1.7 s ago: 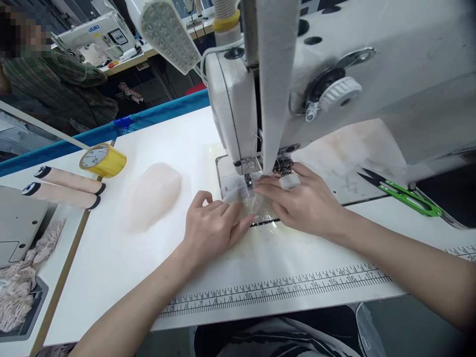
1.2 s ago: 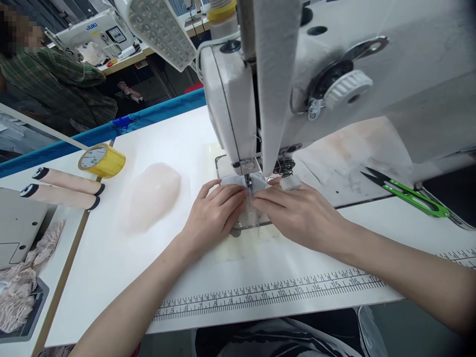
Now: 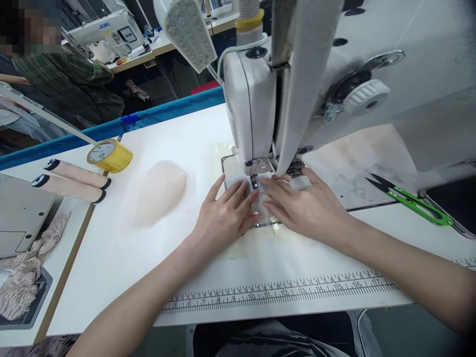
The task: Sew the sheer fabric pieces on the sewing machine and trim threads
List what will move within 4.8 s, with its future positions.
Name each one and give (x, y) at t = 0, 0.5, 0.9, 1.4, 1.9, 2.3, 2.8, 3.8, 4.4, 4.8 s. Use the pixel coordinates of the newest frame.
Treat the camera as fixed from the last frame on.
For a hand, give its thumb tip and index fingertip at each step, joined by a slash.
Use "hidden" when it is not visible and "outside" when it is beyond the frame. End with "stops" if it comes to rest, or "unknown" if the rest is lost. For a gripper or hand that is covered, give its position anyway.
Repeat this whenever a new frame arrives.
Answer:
sheer pale pink fabric piece: (257, 202) (260, 208) (261, 209) (259, 207) (259, 205) (258, 203) (258, 202) (257, 200) (255, 193) (254, 188)
left hand: (260, 214)/(259, 192) (257, 225)/(260, 219) (257, 221)/(266, 211) (250, 220)/(260, 204) (249, 220)/(261, 203) (252, 212)/(260, 196) (250, 213)/(260, 200) (253, 219)/(260, 202) (252, 210)/(257, 193) (254, 208)/(255, 187)
right hand: (269, 198)/(267, 190) (272, 203)/(270, 206) (276, 206)/(270, 213) (274, 210)/(270, 219) (274, 209)/(270, 216) (274, 204)/(269, 211) (275, 203)/(266, 207) (273, 203)/(262, 204) (281, 193)/(262, 192) (282, 193)/(261, 189)

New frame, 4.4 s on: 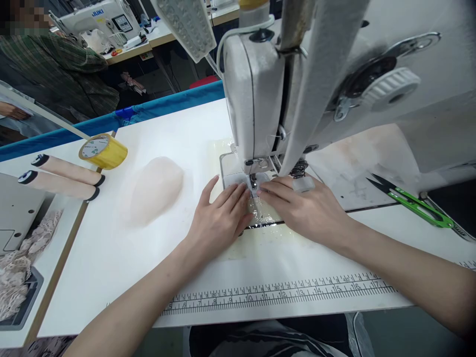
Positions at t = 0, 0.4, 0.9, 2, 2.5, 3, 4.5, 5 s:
sheer pale pink fabric piece: (254, 192) (252, 186) (250, 178) (255, 226) (257, 239) (258, 238) (258, 240) (261, 241)
left hand: (251, 210)/(256, 192) (252, 207)/(254, 186) (246, 199)/(245, 178) (252, 219)/(244, 223) (256, 228)/(264, 228) (249, 220)/(255, 222) (249, 226)/(253, 229) (249, 225)/(254, 230)
right hand: (281, 193)/(261, 191) (281, 193)/(260, 188) (285, 189)/(268, 193) (261, 216)/(258, 220) (260, 219)/(262, 224) (267, 223)/(264, 222) (268, 227)/(260, 221) (272, 231)/(266, 230)

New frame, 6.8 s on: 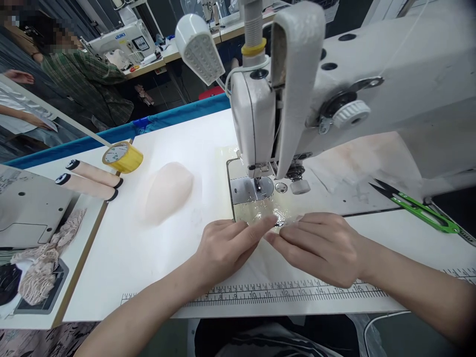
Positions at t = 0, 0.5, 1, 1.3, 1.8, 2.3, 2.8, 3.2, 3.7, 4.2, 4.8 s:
sheer pale pink fabric piece: (268, 245) (266, 246) (266, 248) (274, 260) (264, 216) (264, 208) (264, 204) (264, 203) (263, 203) (272, 217) (268, 207)
left hand: (256, 228)/(269, 219) (257, 231)/(258, 237) (259, 228)/(263, 228) (272, 247)/(269, 253) (262, 219)/(261, 207) (262, 219)/(268, 205) (268, 221)/(266, 200) (270, 222)/(265, 201) (267, 220)/(265, 198) (264, 221)/(268, 203) (259, 195)/(264, 209)
right hand: (283, 243)/(273, 243) (289, 239)/(272, 239) (285, 246)/(273, 244) (280, 236)/(288, 248) (270, 200)/(271, 208) (275, 201)/(270, 197) (272, 199)/(269, 195) (275, 199)/(273, 201) (274, 197)/(275, 201) (283, 225)/(282, 224) (278, 199)/(272, 198)

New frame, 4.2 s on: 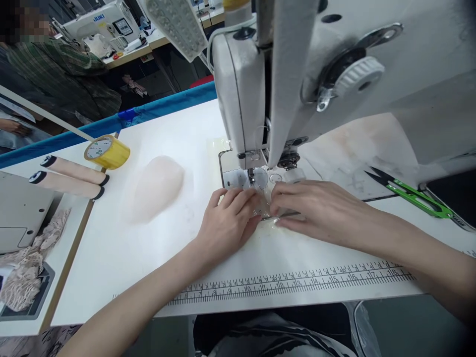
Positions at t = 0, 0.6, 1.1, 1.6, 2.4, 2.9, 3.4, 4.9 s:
sheer pale pink fabric piece: (266, 209) (261, 200) (260, 202) (257, 198) (255, 194) (254, 190) (251, 187) (255, 185)
left hand: (258, 214)/(262, 196) (252, 187)/(258, 202) (250, 213)/(264, 205) (247, 213)/(261, 201) (249, 209)/(259, 196) (252, 207)/(258, 193) (251, 202)/(256, 188) (255, 215)/(259, 195)
right hand: (277, 218)/(276, 217) (272, 191)/(266, 190) (275, 199)/(267, 206) (273, 198)/(266, 206) (266, 196)/(259, 192) (264, 195)/(259, 189) (263, 192)/(260, 183) (289, 177)/(277, 180)

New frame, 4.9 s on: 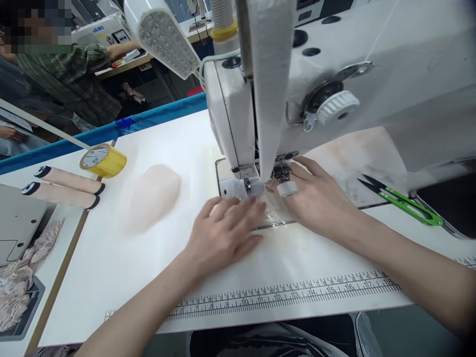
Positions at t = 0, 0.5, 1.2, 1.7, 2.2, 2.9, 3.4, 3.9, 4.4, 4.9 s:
sheer pale pink fabric piece: (251, 193) (246, 195) (250, 200) (251, 199) (251, 198) (251, 201) (251, 199) (254, 203) (251, 203) (251, 200)
left hand: (252, 224)/(256, 204) (244, 210)/(242, 195) (253, 215)/(253, 201) (254, 221)/(254, 198) (254, 220)/(254, 197) (243, 208)/(246, 192) (245, 192)/(247, 192) (250, 203)/(253, 201) (246, 220)/(257, 207) (245, 215)/(254, 201)
right hand: (285, 186)/(273, 188) (285, 194)/(265, 204) (275, 200)/(261, 206) (277, 197)/(262, 198) (277, 197)/(261, 195) (261, 192)/(259, 196) (257, 188)/(260, 190) (259, 198)/(259, 202) (266, 214)/(257, 212) (263, 211)/(256, 209)

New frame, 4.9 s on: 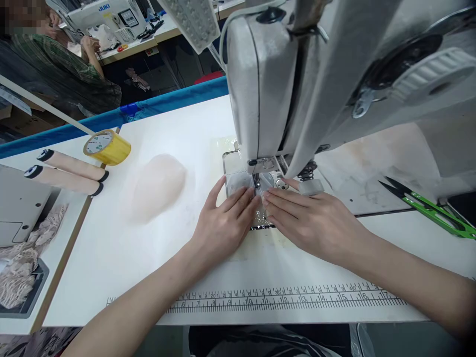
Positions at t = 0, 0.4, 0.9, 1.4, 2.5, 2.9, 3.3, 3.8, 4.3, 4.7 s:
sheer pale pink fabric piece: (260, 196) (257, 192) (256, 190) (248, 180) (199, 247) (127, 209) (160, 177) (158, 182) (153, 186) (155, 189)
left hand: (253, 212)/(263, 198) (254, 218)/(264, 205) (254, 217)/(260, 203) (251, 204)/(257, 191) (183, 229)/(190, 230) (98, 184)/(116, 188) (150, 155)/(156, 153) (125, 168)/(132, 159) (162, 210)/(132, 171) (164, 209)/(146, 177)
right hand: (273, 209)/(264, 206) (280, 202)/(264, 198) (283, 199)/(265, 198) (281, 196)/(262, 190) (204, 254)/(208, 256) (135, 198)/(142, 208) (176, 164)/(172, 157) (177, 158)/(173, 157) (131, 156)/(131, 155) (130, 171)/(134, 162)

